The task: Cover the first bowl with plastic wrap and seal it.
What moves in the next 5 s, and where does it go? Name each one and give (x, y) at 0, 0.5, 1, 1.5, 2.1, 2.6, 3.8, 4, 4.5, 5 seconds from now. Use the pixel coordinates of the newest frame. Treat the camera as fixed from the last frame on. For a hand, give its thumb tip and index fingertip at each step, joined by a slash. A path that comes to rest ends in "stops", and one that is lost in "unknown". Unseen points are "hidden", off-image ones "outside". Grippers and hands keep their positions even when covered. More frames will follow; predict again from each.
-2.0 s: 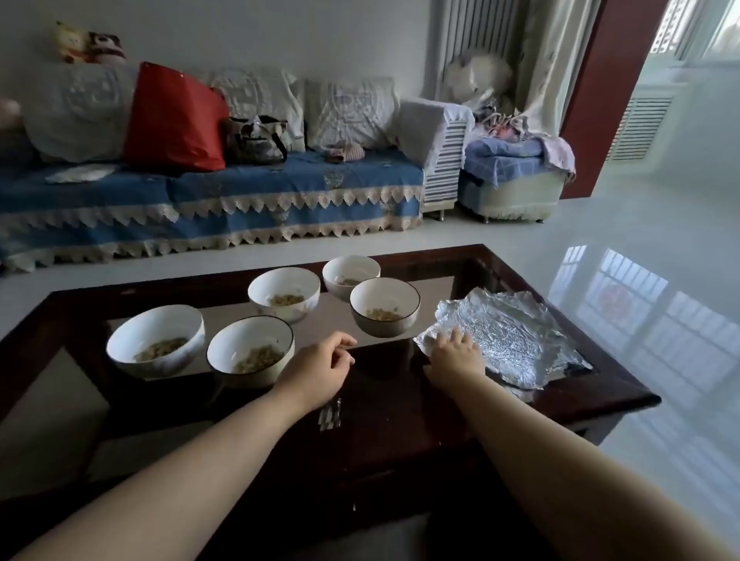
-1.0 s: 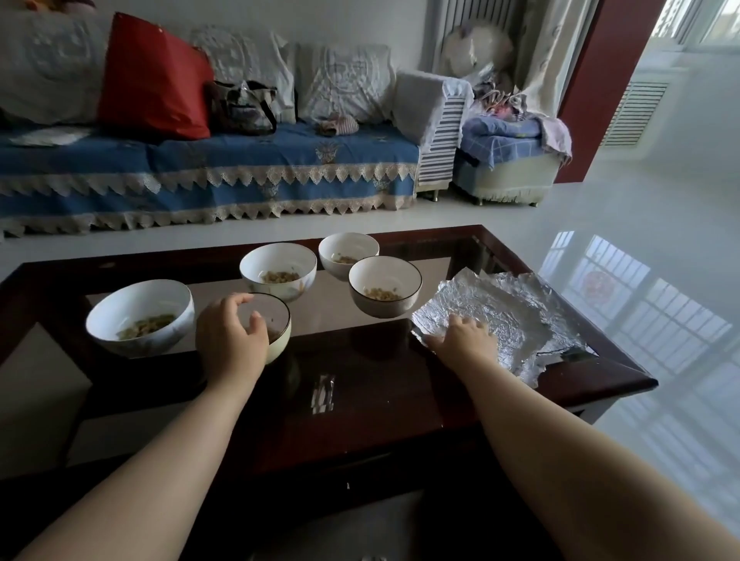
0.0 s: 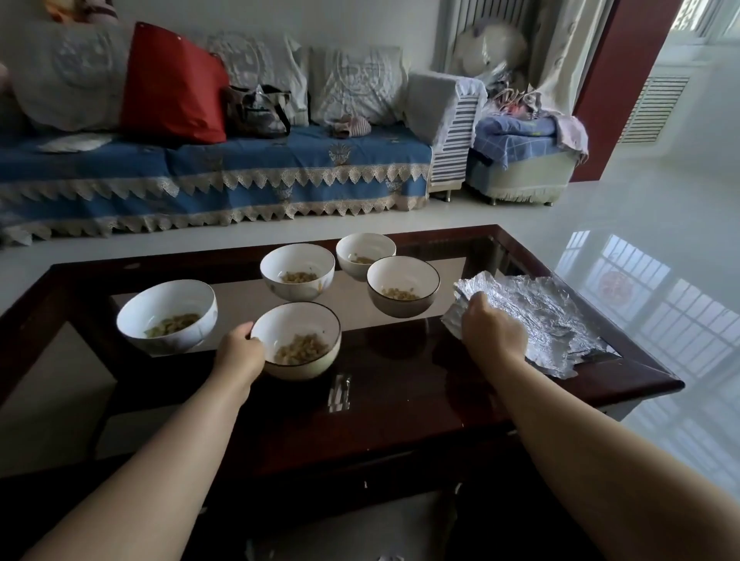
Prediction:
white bowl with dark rim: (296, 340) (315, 357) hidden hidden hidden hidden hidden hidden hidden hidden
aluminum foil sheet: (512, 310) (363, 265) (312, 345) (318, 343) (345, 335) (322, 340) (321, 355) (331, 363) (332, 351) (337, 350)
left hand: (253, 341)/(260, 322) (233, 295)/(282, 313) (268, 353)/(259, 333) (266, 298)/(247, 277) (341, 337)/(337, 306) (331, 330)/(329, 301) (298, 309)/(308, 301) (335, 338)/(327, 308) (349, 388)/(329, 317) (354, 390)/(329, 314)
right hand: (484, 308)/(481, 308) (376, 321)/(358, 305) (344, 321)/(345, 302) (363, 343)/(364, 335) (364, 288)/(380, 257) (340, 337)/(327, 299) (347, 331)/(328, 304) (343, 335)/(327, 305) (332, 368)/(347, 301) (345, 373)/(357, 301)

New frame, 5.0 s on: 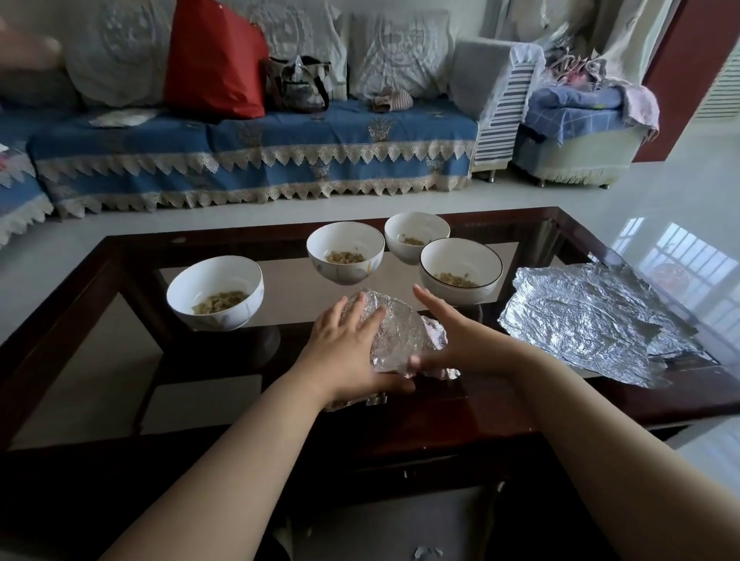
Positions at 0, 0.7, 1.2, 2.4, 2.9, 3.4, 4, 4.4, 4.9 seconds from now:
aluminum foil sheet: (393, 338) (397, 353) (408, 347) (405, 350) (404, 350) (404, 349) (402, 348) (406, 347) (400, 382)
left hand: (413, 383)/(383, 298) (431, 362)/(411, 304) (430, 360)/(420, 309) (430, 358)/(422, 309) (430, 358)/(422, 309) (430, 358)/(422, 310) (433, 356)/(420, 309) (435, 347)/(410, 302) (423, 332)/(404, 298)
right hand: (404, 364)/(414, 286) (402, 350)/(404, 285) (425, 314)/(412, 324) (420, 320)/(407, 326) (419, 313)/(417, 338) (415, 322)/(426, 343) (415, 329)/(409, 332) (418, 304)/(411, 323) (407, 310)/(408, 319)

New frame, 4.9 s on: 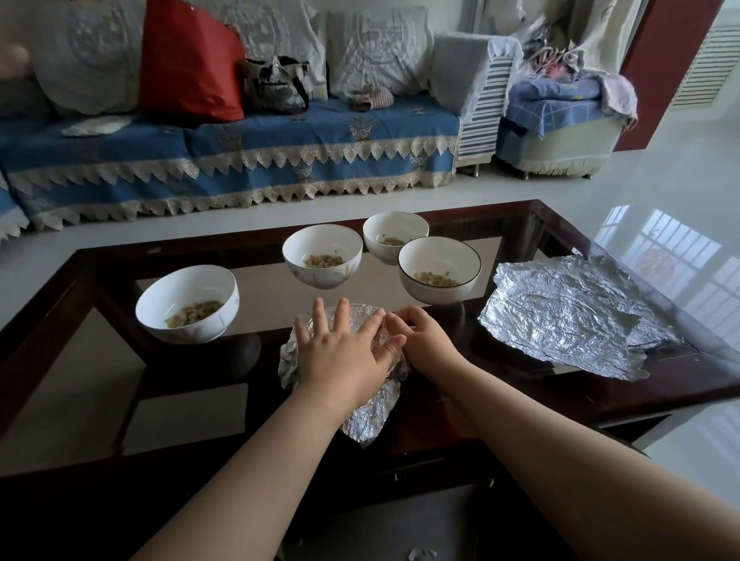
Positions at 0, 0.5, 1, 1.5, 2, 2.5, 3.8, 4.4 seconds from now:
aluminum foil sheet: (379, 387) (373, 401) (373, 402) (371, 403) (375, 403) (372, 404) (364, 402) (374, 398)
left hand: (399, 335)/(380, 302) (405, 340)/(390, 303) (403, 338)/(390, 303) (401, 336)/(389, 302) (401, 337)/(389, 302) (399, 337)/(390, 302) (376, 347)/(378, 313) (385, 348)/(376, 309)
right hand: (384, 313)/(388, 322) (400, 322)/(387, 332) (398, 325)/(397, 338) (396, 332)/(393, 337) (399, 342)/(388, 331) (403, 357)/(399, 346) (383, 329)/(383, 335) (387, 342)/(379, 334)

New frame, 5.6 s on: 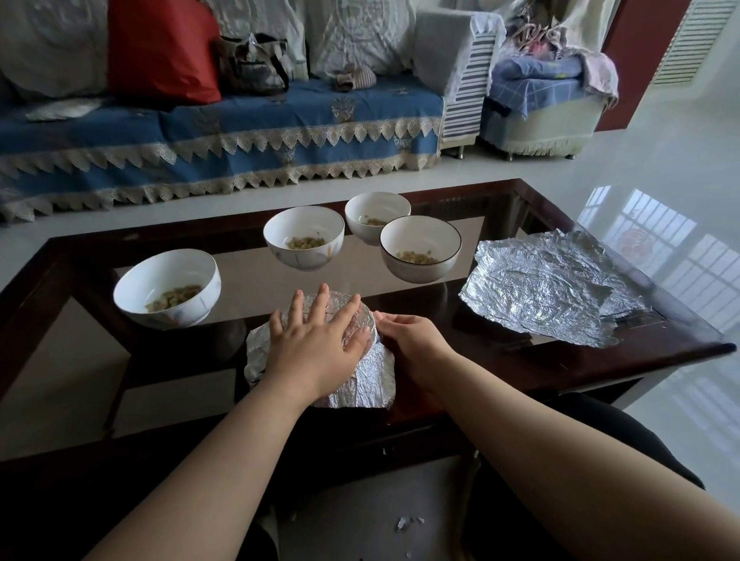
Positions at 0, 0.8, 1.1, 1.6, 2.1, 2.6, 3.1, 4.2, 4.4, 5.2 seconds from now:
left hand: (365, 324)/(357, 288) (364, 323)/(354, 287) (365, 325)/(357, 287) (367, 320)/(354, 292) (381, 337)/(368, 293) (380, 339)/(369, 292) (382, 336)/(375, 293) (370, 319)/(367, 287) stops
right hand: (370, 319)/(361, 323) (359, 323)/(356, 331) (380, 322)/(373, 324) (366, 305)/(360, 300) (369, 314)/(354, 307) (367, 309)/(365, 321) (369, 308)/(373, 332) (374, 309)/(371, 315) (366, 316)/(362, 316) (377, 312)/(389, 335)

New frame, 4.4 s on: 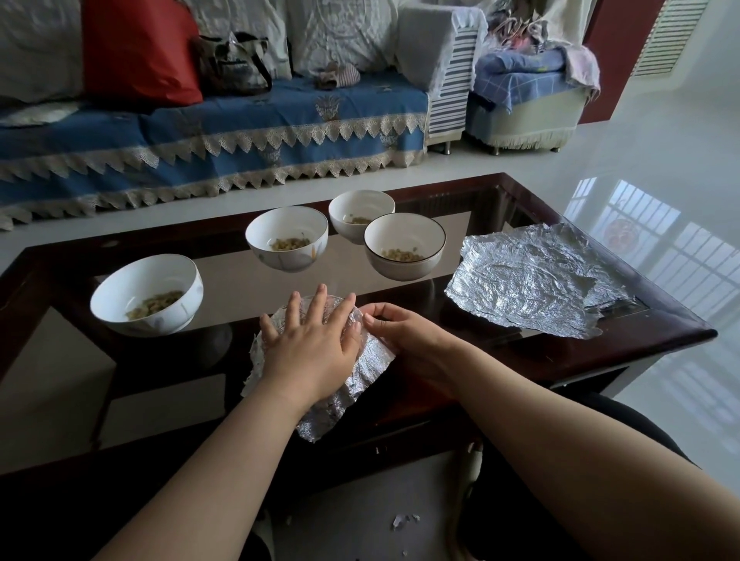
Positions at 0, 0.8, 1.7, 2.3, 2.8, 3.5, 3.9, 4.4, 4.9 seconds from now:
aluminum foil sheet: (358, 368) (356, 371) (354, 377) (357, 374) (355, 375) (344, 382) stops
left hand: (354, 319)/(351, 287) (353, 321)/(351, 286) (353, 320)/(350, 285) (353, 320)/(352, 285) (354, 319)/(351, 285) (343, 314)/(329, 285) (370, 343)/(348, 293) stops
right hand: (349, 316)/(346, 316) (362, 312)/(375, 335) (362, 319)/(372, 345) (359, 336)/(360, 344) (365, 337)/(365, 336) (352, 311)/(349, 305) (353, 301)/(359, 332) (360, 321)/(340, 320) (367, 320)/(355, 332)

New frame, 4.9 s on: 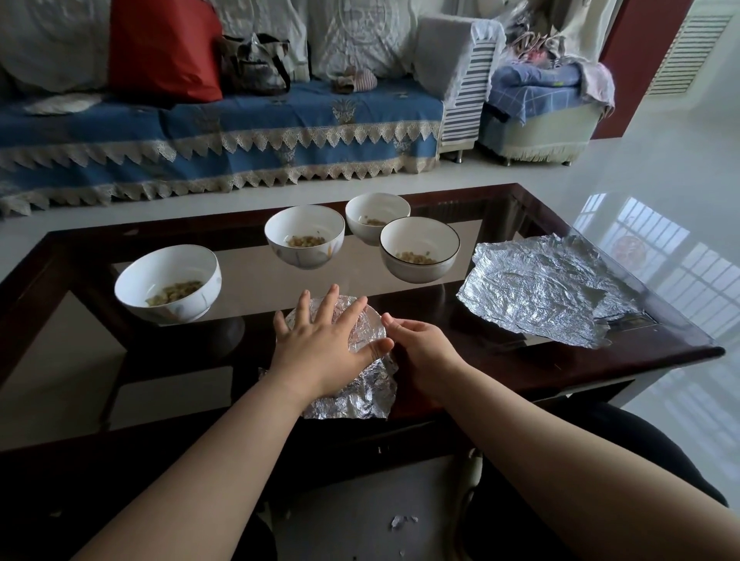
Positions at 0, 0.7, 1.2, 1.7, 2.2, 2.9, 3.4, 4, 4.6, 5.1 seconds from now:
aluminum foil sheet: (362, 377) (363, 376) (362, 375) (369, 363) (368, 367) (367, 368) (365, 366) (371, 357) (372, 357) (368, 362)
left hand: (388, 339)/(363, 292) (388, 338)/(363, 292) (388, 335)/(362, 291) (378, 308)/(355, 281) (384, 327)/(375, 288) (389, 333)/(373, 287) (376, 320)/(382, 288) (373, 308)/(371, 280) stops
right hand: (381, 318)/(369, 329) (369, 319)/(370, 327) (367, 327)/(372, 329) (397, 285)/(395, 308) (359, 318)/(369, 320) (381, 312)/(387, 334) (378, 316)/(379, 336) (401, 299)/(379, 326) (378, 321)/(375, 329) (381, 314)/(383, 335)

